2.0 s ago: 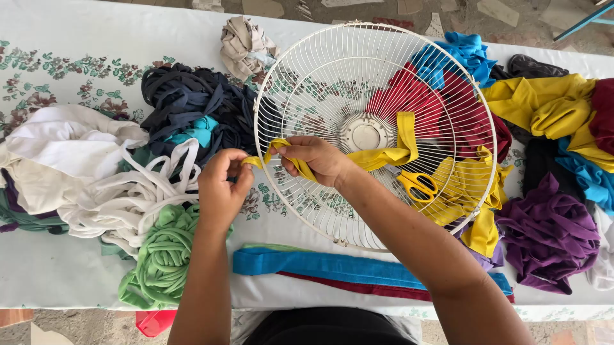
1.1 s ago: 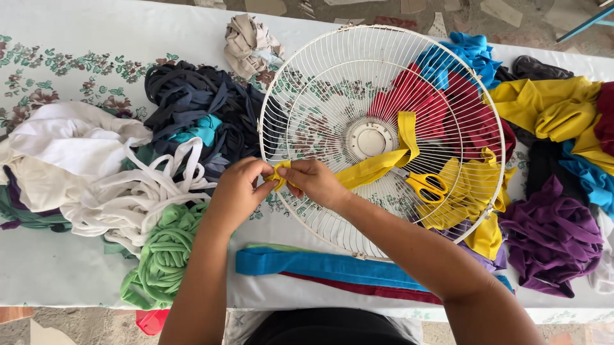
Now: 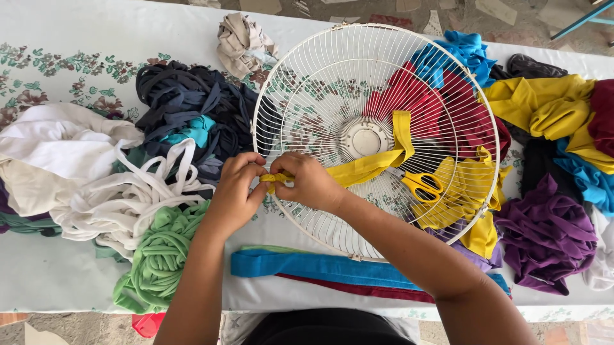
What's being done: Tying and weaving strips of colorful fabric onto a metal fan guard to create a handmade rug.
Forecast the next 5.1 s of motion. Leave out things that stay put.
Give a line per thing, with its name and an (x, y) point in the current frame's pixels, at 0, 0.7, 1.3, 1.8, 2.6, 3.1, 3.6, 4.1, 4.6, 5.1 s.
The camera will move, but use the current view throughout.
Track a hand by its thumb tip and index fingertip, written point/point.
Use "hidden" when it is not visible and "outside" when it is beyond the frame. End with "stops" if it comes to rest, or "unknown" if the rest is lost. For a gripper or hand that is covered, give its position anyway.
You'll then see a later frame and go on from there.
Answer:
white wire fan guard: (371, 140) (370, 139) (371, 140) (367, 140) (366, 142) (359, 139) (365, 139) (350, 135) (350, 129) (357, 138)
yellow fabric strip: (361, 170) (359, 167) (360, 167) (356, 168) (356, 168) (352, 164) (329, 153) (342, 126) (344, 126) (343, 142)
yellow-handled scissors: (414, 183) (414, 183) (414, 183) (414, 183) (414, 183) (414, 183) (417, 191) (357, 191) (320, 176) (310, 183)
left hand: (265, 185)/(264, 175) (266, 188)/(260, 185) (261, 183)/(263, 177) (255, 177)/(252, 176) (251, 182)/(242, 187) (215, 175)/(225, 178) (237, 155)/(224, 143) (249, 197)/(262, 192) (295, 227)/(305, 220) (333, 119)/(333, 120)
right hand: (275, 186)/(275, 173) (277, 179)/(266, 175) (282, 184)/(268, 180) (270, 198)/(265, 186) (276, 185)/(266, 176) (274, 188)/(284, 178) (317, 159)/(318, 154) (425, 157)/(412, 136) (415, 201)/(406, 191) (381, 234)/(372, 223)

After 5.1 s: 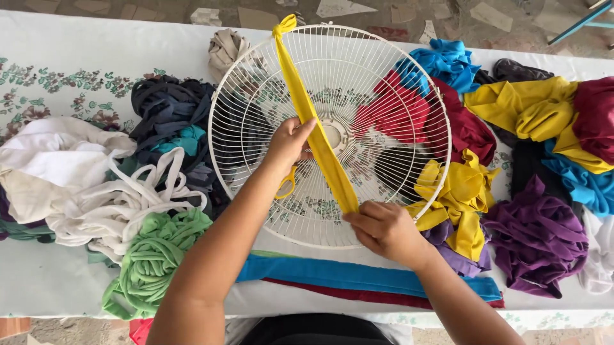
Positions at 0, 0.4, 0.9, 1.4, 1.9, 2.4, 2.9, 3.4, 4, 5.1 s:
white wire fan guard: (329, 136) (330, 135) (328, 134) (325, 136) (323, 133) (329, 123) stops
yellow fabric strip: (319, 142) (302, 137) (318, 139) (332, 128) (339, 146) (335, 138) (335, 138) (333, 138) (327, 138) (334, 134)
yellow-handled scissors: (287, 180) (286, 172) (286, 172) (283, 172) (277, 162) (279, 148) (281, 155) stops
left hand: (312, 121)/(314, 122) (270, 115)/(275, 116) (361, 208)/(364, 185) (373, 248)/(372, 215) (336, 246)/(335, 236) (339, 258)/(338, 246) (372, 234)/(381, 236) (368, 238)/(380, 241) (364, 240)/(365, 252) (362, 245)/(376, 245)
right hand: (356, 229)/(346, 217) (387, 203)/(379, 192) (346, 222)/(341, 201) (402, 201)/(391, 194) (400, 252)/(397, 261) (365, 251)/(366, 251) (384, 253)/(387, 256) (405, 233)/(409, 216) (353, 221)/(359, 210) (369, 262)/(370, 251)

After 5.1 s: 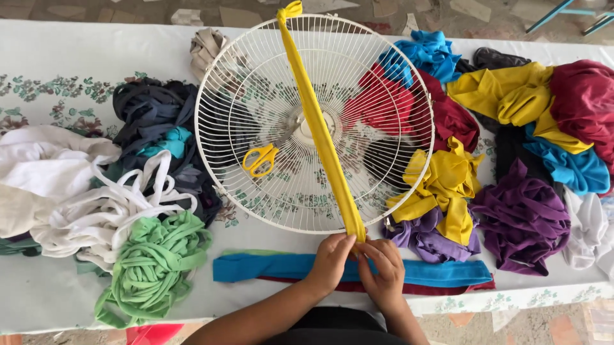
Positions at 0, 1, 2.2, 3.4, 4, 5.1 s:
yellow-handled scissors: (267, 154) (259, 148) (257, 144) (257, 147) (257, 149) (258, 145)
left hand: (354, 240)/(368, 239) (351, 236)/(355, 240) (335, 233)/(336, 227) (332, 240)/(341, 238) (343, 241)/(348, 239) (337, 232)/(343, 233)
right hand: (363, 257)/(362, 246) (361, 235)/(354, 220) (346, 240)/(329, 226) (344, 252)/(338, 243) (356, 237)/(347, 222) (341, 228)/(332, 228)

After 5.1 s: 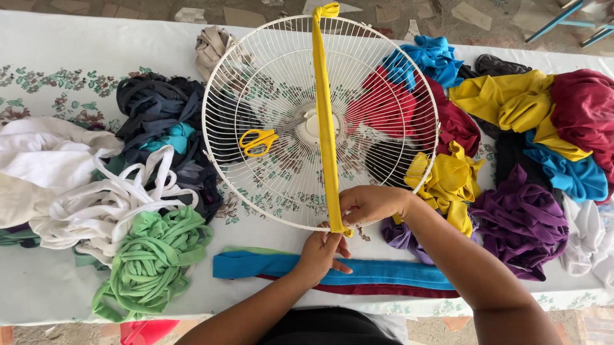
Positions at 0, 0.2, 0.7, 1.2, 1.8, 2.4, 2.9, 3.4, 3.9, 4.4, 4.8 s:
yellow-handled scissors: (267, 139) (268, 141) (268, 142) (268, 127) (267, 127) (267, 122) (270, 117) (271, 119) (273, 131) (285, 148) (283, 147)
left hand: (340, 230)/(345, 232) (342, 233)/(351, 242) (341, 242)/(348, 244) (318, 232)/(324, 231) (321, 231)/(322, 230) (318, 226)/(317, 221) (309, 226)/(312, 224) (316, 239)/(308, 235) (322, 191)/(313, 188) (309, 233)/(308, 216) (311, 229)/(306, 220)
right hand: (346, 226)/(336, 226) (348, 227)/(341, 228) (349, 234)/(343, 228) (332, 223)/(327, 217) (330, 226)/(328, 219) (326, 219)/(316, 214) (319, 220)/(310, 216) (322, 222)/(319, 215) (328, 227)/(328, 217) (324, 217)/(319, 213) (323, 221)/(322, 215)

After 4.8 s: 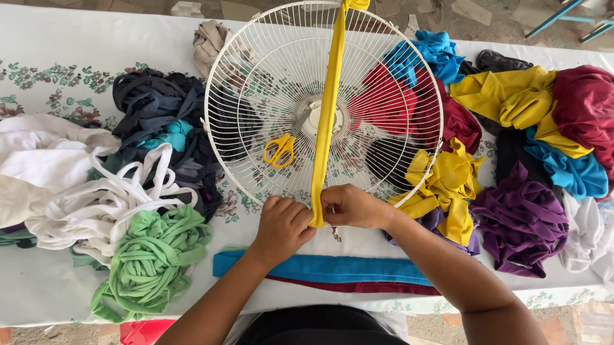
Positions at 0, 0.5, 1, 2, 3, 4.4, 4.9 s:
yellow fabric strip: (327, 117) (333, 115) (331, 116) (328, 115) (339, 112) (331, 109) (335, 106)
left hand: (313, 227)/(308, 218) (327, 201)/(314, 201) (318, 220)/(312, 214) (312, 214)/(308, 203) (323, 216)/(320, 203) (339, 200)/(334, 192) (337, 200)/(336, 183)
right hand: (325, 219)/(324, 213) (333, 205)/(329, 198) (340, 175)/(333, 168) (318, 176)/(313, 169) (325, 223)/(333, 217) (341, 215)/(347, 205) (345, 208)/(347, 202)

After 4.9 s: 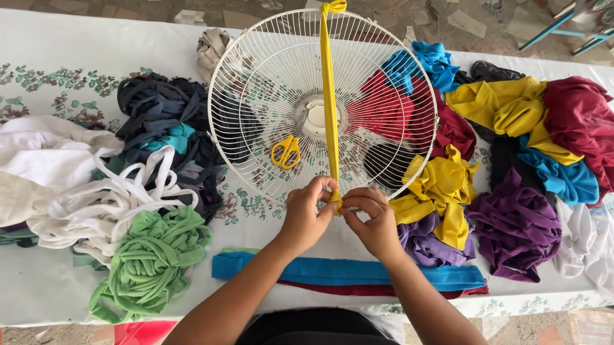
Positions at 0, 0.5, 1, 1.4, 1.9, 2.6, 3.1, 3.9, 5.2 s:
white wire fan guard: (322, 114) (323, 117) (323, 118) (321, 119) (320, 120) (325, 122) (325, 124) (328, 124) (338, 119)
yellow fabric strip: (331, 112) (333, 115) (333, 116) (332, 117) (331, 118) (337, 121) (332, 126) (335, 127) (345, 122)
yellow-handled scissors: (290, 145) (292, 150) (291, 150) (290, 151) (290, 150) (293, 152) (291, 152) (292, 152) (304, 145)
left hand: (335, 204)/(333, 187) (340, 216)/(340, 194) (342, 217)/(340, 199) (342, 214)/(338, 201) (342, 212)/(340, 202) (339, 219)/(348, 201) (345, 222)/(344, 213) (343, 225)/(343, 219) (358, 213)/(359, 199)
right hand: (342, 212)/(344, 206) (351, 215)/(350, 208) (354, 217)/(356, 212) (351, 220)/(357, 213) (354, 214)/(355, 204) (351, 230)/(352, 220) (344, 249)/(351, 244) (356, 242)/(365, 240) (401, 210)/(396, 227)

